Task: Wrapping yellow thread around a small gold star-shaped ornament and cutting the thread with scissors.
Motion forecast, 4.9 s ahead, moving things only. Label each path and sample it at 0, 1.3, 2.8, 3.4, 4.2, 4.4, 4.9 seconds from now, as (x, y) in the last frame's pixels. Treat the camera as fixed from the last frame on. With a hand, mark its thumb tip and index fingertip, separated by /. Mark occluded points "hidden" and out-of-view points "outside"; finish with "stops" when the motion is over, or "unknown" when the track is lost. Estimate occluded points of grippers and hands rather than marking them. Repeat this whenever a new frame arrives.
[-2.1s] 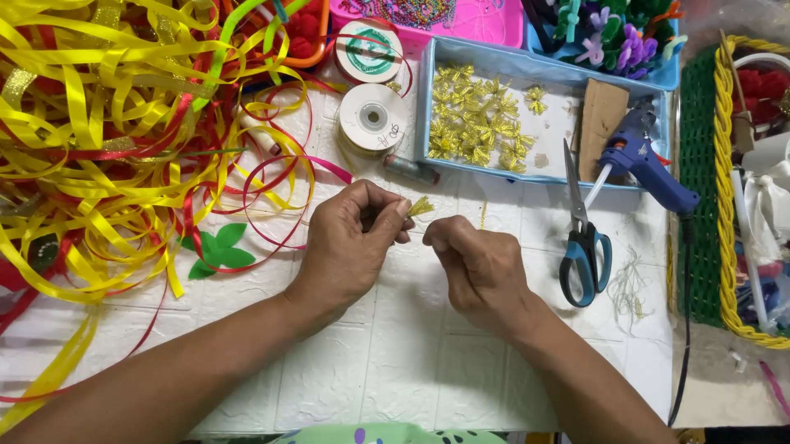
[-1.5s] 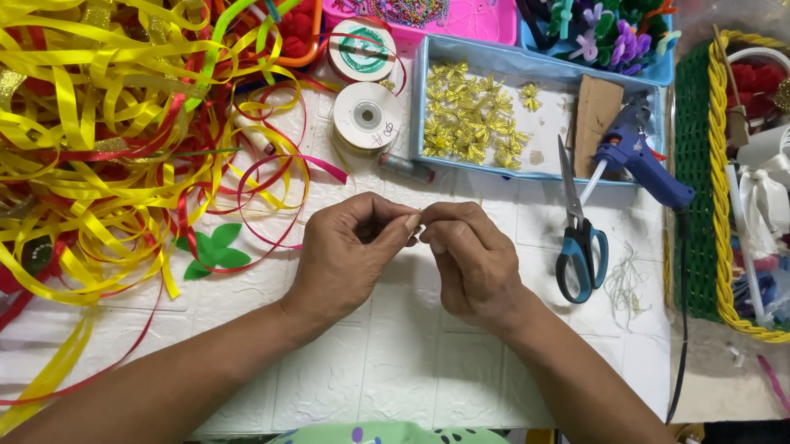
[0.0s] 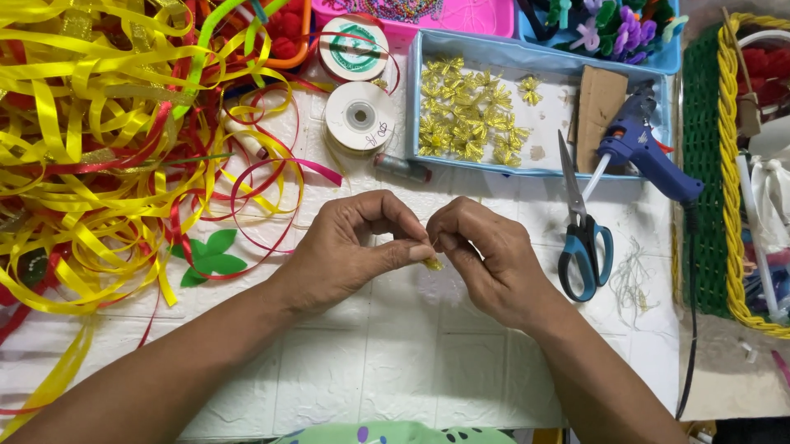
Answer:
small gold ribbon bow ornament: (430, 259) (433, 271) (447, 218) (452, 217) (453, 222) (457, 209) (445, 198)
left hand: (427, 251)/(422, 235) (431, 262)/(429, 252) (445, 201)/(432, 197) (428, 206)/(434, 200) (452, 209)/(442, 210) (451, 203)/(435, 201) (437, 194)/(426, 194)
right hand: (445, 231)/(438, 250) (455, 213)/(446, 215) (461, 209)/(457, 201) (462, 211)/(429, 188) (452, 212)/(433, 203) (460, 194)/(436, 196) (462, 198)/(437, 193)

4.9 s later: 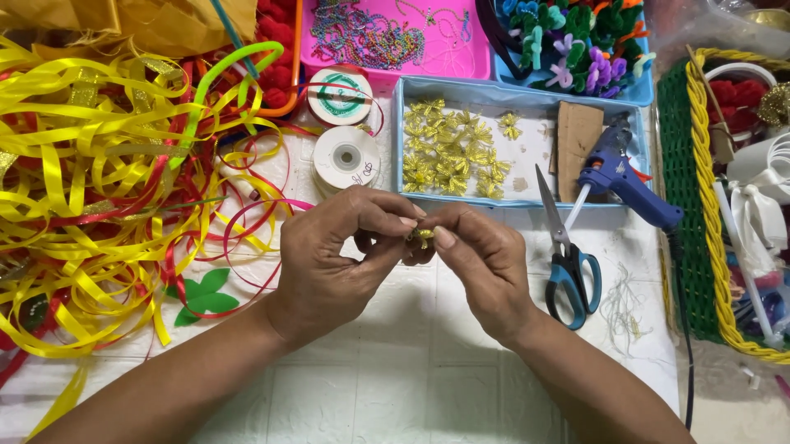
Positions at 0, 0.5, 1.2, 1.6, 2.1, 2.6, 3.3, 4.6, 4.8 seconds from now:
right hand: (439, 235)/(417, 230) (432, 238)/(431, 233) (438, 230)/(419, 229) (424, 236)/(420, 235) (427, 239)/(433, 249) (434, 236)/(431, 241) (461, 218)/(452, 226) (448, 227)/(447, 237) (462, 225)/(454, 232)

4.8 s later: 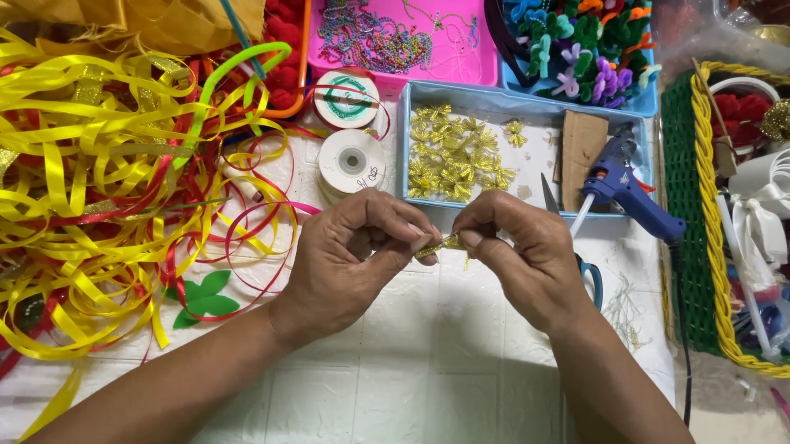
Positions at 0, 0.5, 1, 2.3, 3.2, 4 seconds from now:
small gold ribbon bow ornament: (439, 245) (451, 260) (443, 258) (423, 247) (424, 254) (432, 299)
left hand: (420, 243)/(411, 241) (424, 259)/(426, 260) (423, 251)/(422, 254) (403, 212)/(391, 210) (417, 247)/(430, 222) (428, 284)/(433, 292)
right hand: (468, 233)/(460, 239) (473, 235)/(465, 242) (474, 232)/(453, 223) (441, 235)/(436, 245) (441, 239)/(434, 243) (451, 286)/(438, 297)

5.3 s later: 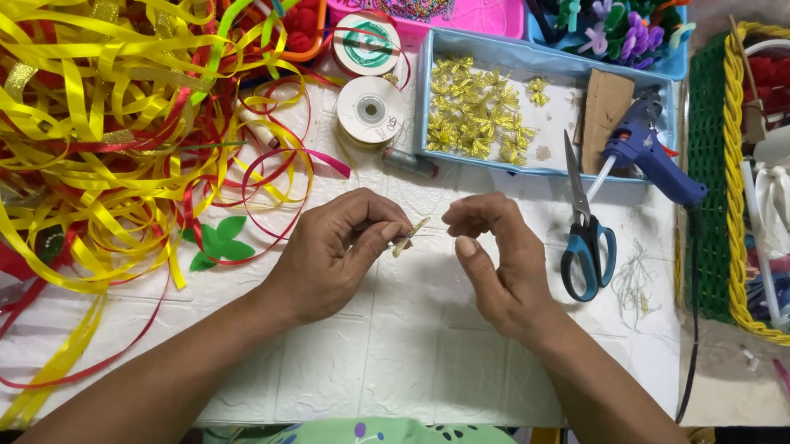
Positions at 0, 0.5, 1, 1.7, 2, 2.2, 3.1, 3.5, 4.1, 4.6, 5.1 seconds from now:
small gold ribbon bow ornament: (411, 236) (416, 251) (420, 260) (416, 262) (414, 269) (408, 264) (407, 277) (404, 288) (418, 266) (421, 280) (424, 279)
left hand: (394, 225)/(404, 231) (407, 238)/(409, 248) (412, 255)/(406, 263) (398, 247)/(401, 261) (402, 246)/(422, 252) (403, 250)/(417, 242) (404, 266)/(411, 254) (402, 282)/(413, 263) (409, 268)/(419, 258) (414, 277)/(423, 267) (415, 272)/(423, 269)
right hand: (465, 239)/(453, 214) (430, 246)/(437, 254) (438, 254)/(437, 272) (426, 258)/(430, 271) (423, 258)/(419, 264) (425, 255)/(429, 261) (415, 255)/(409, 264) (413, 260)/(414, 273) (438, 255)/(431, 241) (427, 255)/(413, 234) (438, 256)/(421, 251)

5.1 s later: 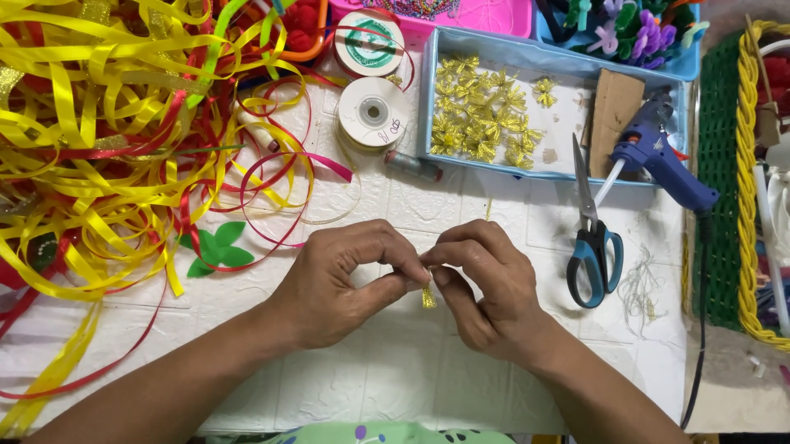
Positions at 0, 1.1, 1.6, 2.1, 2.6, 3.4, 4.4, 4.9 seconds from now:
small gold ribbon bow ornament: (427, 289) (432, 293) (429, 277) (422, 266) (424, 268) (423, 268) (436, 257) (442, 249)
left hand: (417, 281)/(427, 278) (421, 284)/(428, 281) (413, 270)/(418, 259) (409, 259)/(414, 254) (409, 266)/(418, 261) (418, 266)/(416, 264) (420, 266)/(420, 260) (423, 279)/(420, 216)
right hand: (442, 264)/(425, 259) (438, 273)/(428, 278) (438, 266)/(435, 272) (449, 261)/(442, 263) (439, 257)/(429, 252) (432, 270)/(434, 277) (450, 273)/(439, 281) (448, 267)/(440, 272)

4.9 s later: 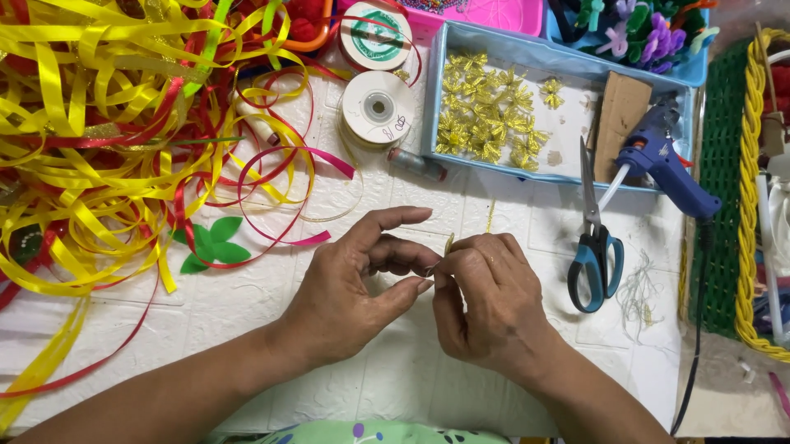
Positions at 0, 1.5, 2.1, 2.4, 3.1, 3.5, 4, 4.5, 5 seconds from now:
small gold ribbon bow ornament: (447, 252) (451, 256) (446, 263) (448, 256) (434, 249) stops
left hand: (426, 281)/(425, 216) (433, 278)/(442, 256) (434, 268)/(437, 261) (428, 266)/(432, 258) (421, 266)/(432, 258) (422, 274)/(434, 268) (404, 257)/(425, 250) (418, 255)/(415, 223) (433, 261)/(423, 232)
right hand: (452, 269)/(445, 274) (460, 270)/(455, 276) (461, 274)/(454, 282) (451, 273)/(452, 280) (457, 269)/(450, 270) (453, 262)/(444, 222) (461, 246)/(454, 215) (436, 253)/(437, 252) (440, 248)/(437, 248)

